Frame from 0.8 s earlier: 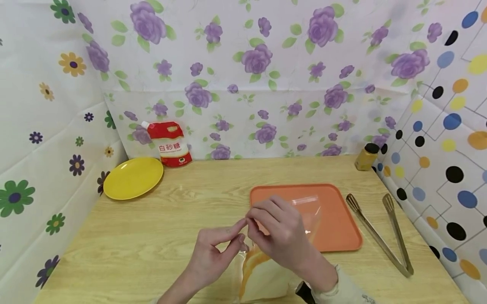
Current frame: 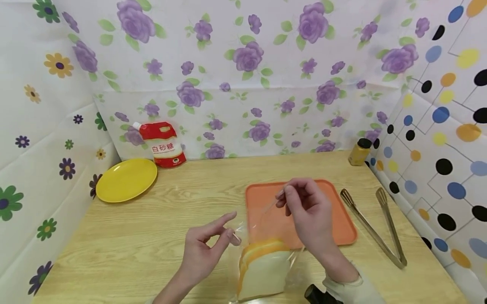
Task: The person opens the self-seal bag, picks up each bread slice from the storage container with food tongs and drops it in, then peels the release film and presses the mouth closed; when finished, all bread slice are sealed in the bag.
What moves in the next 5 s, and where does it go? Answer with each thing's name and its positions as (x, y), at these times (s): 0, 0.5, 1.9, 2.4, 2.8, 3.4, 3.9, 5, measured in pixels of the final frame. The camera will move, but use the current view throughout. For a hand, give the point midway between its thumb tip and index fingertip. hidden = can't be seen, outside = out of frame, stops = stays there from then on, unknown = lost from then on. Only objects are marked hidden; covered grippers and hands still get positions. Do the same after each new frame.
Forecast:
thin clear release film strip: (279, 201) (317, 190) (397, 185) (378, 223) (361, 247) (357, 268) stops
left hand: (232, 221) (231, 222) (228, 222) (231, 221) (231, 221) (231, 222) (231, 222) (222, 210)
right hand: (281, 188) (323, 173) (427, 168) (398, 191) (371, 213) (370, 223) (321, 212) (308, 204)

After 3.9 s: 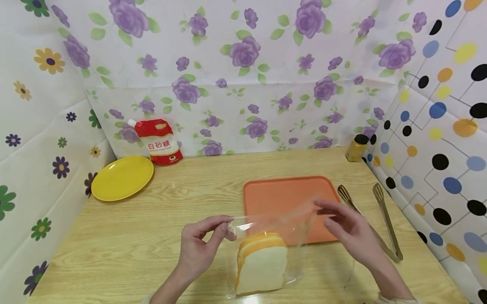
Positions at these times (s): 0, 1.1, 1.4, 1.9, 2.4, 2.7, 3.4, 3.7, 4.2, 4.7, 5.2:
left hand: (228, 220) (219, 209) (218, 208) (217, 212) (216, 215) (216, 215) (220, 218) (221, 218) (222, 219) (228, 218) (232, 229)
right hand: (318, 209) (306, 202) (306, 200) (307, 203) (311, 210) (311, 211) (313, 214) (315, 214) (312, 211) (258, 221) (234, 231)

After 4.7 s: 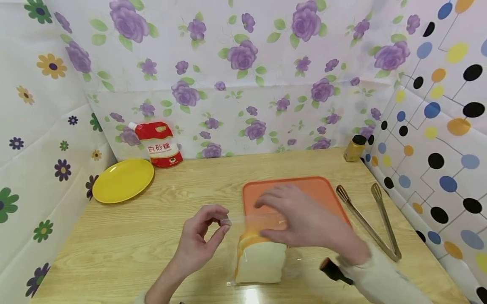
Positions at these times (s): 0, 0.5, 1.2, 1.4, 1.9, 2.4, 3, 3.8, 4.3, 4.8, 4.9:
clear self-seal bag with bread slices: (263, 248) (262, 251) (262, 252) (261, 252) (259, 251) (257, 250) (257, 250) (256, 245) (252, 251) (243, 248) (240, 242)
left hand: (226, 218) (231, 228) (227, 230) (224, 230) (221, 228) (218, 226) (217, 226) (214, 222) (206, 219) (195, 218) (191, 218)
right hand: (256, 220) (233, 231) (265, 224) (275, 223) (289, 223) (301, 221) (305, 221) (305, 222) (300, 219) (289, 213) (285, 212)

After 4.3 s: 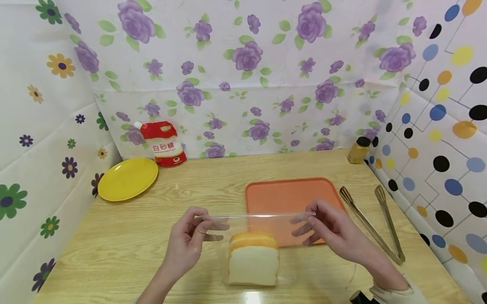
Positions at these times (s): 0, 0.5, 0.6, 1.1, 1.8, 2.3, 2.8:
clear self-seal bag with bread slices: (255, 250) (247, 248) (243, 242) (210, 235) (207, 213) (207, 212) hidden
left hand: (210, 218) (199, 217) (195, 217) (168, 199) (174, 178) (176, 180) unknown
right hand: (304, 220) (293, 213) (289, 212) (248, 193) (233, 177) (232, 179) unknown

